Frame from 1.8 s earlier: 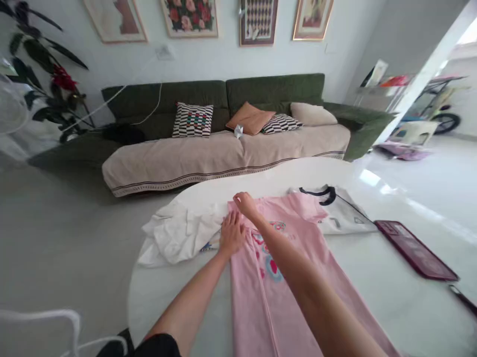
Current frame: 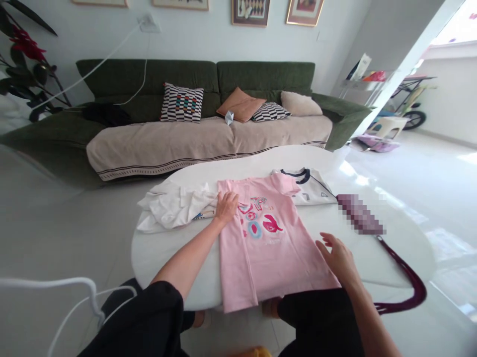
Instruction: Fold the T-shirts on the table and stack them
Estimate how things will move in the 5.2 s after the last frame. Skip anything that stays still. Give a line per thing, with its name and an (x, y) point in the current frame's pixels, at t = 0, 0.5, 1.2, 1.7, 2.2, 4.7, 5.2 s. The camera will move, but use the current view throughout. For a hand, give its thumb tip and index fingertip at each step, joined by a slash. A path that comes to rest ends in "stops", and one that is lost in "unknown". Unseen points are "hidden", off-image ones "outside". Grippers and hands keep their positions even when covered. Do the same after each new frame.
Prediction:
pink T-shirt: (265, 236) (264, 236) (262, 235) (254, 238) (253, 238) (253, 244) (253, 243)
left hand: (238, 202)/(240, 195) (254, 248)/(254, 231) (253, 246)/(253, 230) (253, 246)/(253, 231) (253, 246)/(253, 230) (254, 182)/(253, 183) (273, 191)/(267, 182)
right hand: (318, 242)/(318, 235) (302, 210)/(302, 211) (286, 186)/(285, 183) (251, 204)/(249, 201) (244, 204)/(241, 197) unknown

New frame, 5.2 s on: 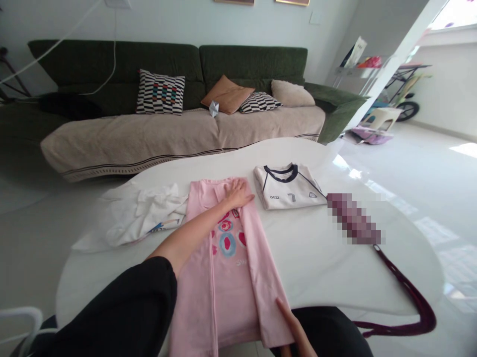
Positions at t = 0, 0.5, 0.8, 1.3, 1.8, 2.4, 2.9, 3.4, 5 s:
pink T-shirt: (227, 258) (226, 257) (224, 259) (225, 257) (221, 263) (218, 276) (211, 314) outside (231, 257)
left hand: (253, 194)/(247, 182) (255, 197)/(249, 181) (254, 208)/(248, 192) (274, 250)/(264, 224) outside/(251, 346) outside/(184, 335) outside outside (214, 237)/(211, 217)

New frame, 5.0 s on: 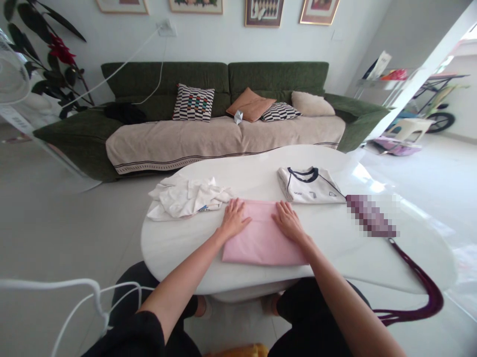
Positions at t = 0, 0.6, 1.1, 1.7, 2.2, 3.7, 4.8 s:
pink T-shirt: (262, 234) (262, 236) (263, 234) (262, 234) (263, 232) (241, 241) (230, 244)
white T-shirt with navy trim: (310, 185) (310, 185) (310, 185) (310, 185) (310, 185) (313, 186) (335, 234)
left hand: (250, 217)/(246, 203) (242, 211)/(241, 202) (236, 203)/(234, 203) (223, 223)/(229, 222) (261, 279)/(268, 269) (204, 262)/(220, 245) (198, 250)/(205, 235)
right hand: (276, 213)/(278, 202) (289, 232)/(288, 220) unknown

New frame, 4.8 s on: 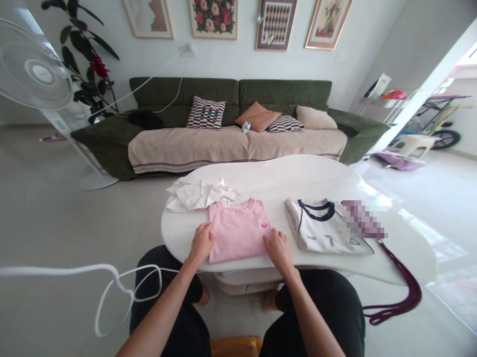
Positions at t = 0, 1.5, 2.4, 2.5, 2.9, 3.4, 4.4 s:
pink T-shirt: (238, 230) (333, 223) (328, 225) stops
plain white T-shirt: (203, 192) (203, 192) (259, 233) (260, 234) (267, 243) (273, 273) (234, 225)
left hand: (210, 235)/(216, 224) (287, 229)/(282, 219) (262, 270)/(273, 258) (260, 272)/(271, 259) (259, 241)/(261, 224) (209, 223)/(204, 235) (245, 261)/(249, 245)
right hand: (269, 236)/(270, 232) (313, 229)/(316, 216) (268, 256)/(265, 241) (267, 258)/(262, 247) (263, 277)/(257, 267) (349, 274)/(342, 261) (264, 283)/(258, 271)

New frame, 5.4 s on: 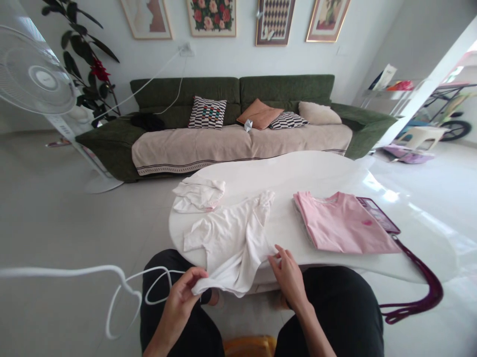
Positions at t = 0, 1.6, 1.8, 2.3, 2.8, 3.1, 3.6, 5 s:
plain white T-shirt: (235, 238) (267, 177) (259, 217) (253, 229) (252, 230) (255, 234) (259, 234) (251, 228)
left hand: (208, 285)/(208, 278) (160, 170)/(169, 165) (194, 222)/(198, 221) (235, 224)/(237, 217) (242, 219)/(235, 205) unknown
right hand: (273, 258)/(274, 249) (393, 203)/(391, 186) (324, 245)/(322, 238) (287, 242)/(282, 244) (268, 222)/(270, 212) (281, 196)/(279, 193) (277, 188)/(277, 188) (260, 221)/(264, 210)

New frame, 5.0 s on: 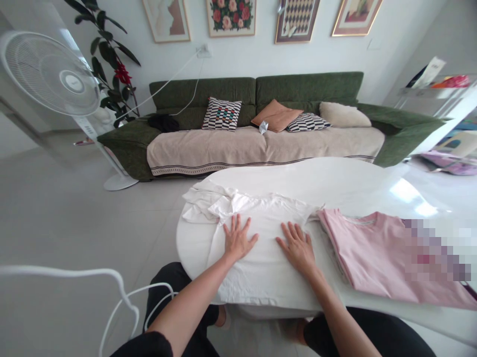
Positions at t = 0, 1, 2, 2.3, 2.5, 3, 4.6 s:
plain white T-shirt: (267, 248) (265, 253) (268, 254) (268, 251) (265, 248) (272, 248) (277, 247)
left hand: (257, 236)/(249, 218) (233, 203)/(230, 204) (261, 209)/(253, 206) (264, 209)/(254, 197) (265, 206)/(256, 195) (259, 245)/(252, 227) (221, 274)/(218, 263)
right hand: (278, 241)/(283, 226) (290, 244)/(297, 231) (290, 243)/(297, 230) (289, 243)/(296, 228) (287, 245)/(297, 228) (292, 244)/(301, 231) (222, 207)/(224, 204)

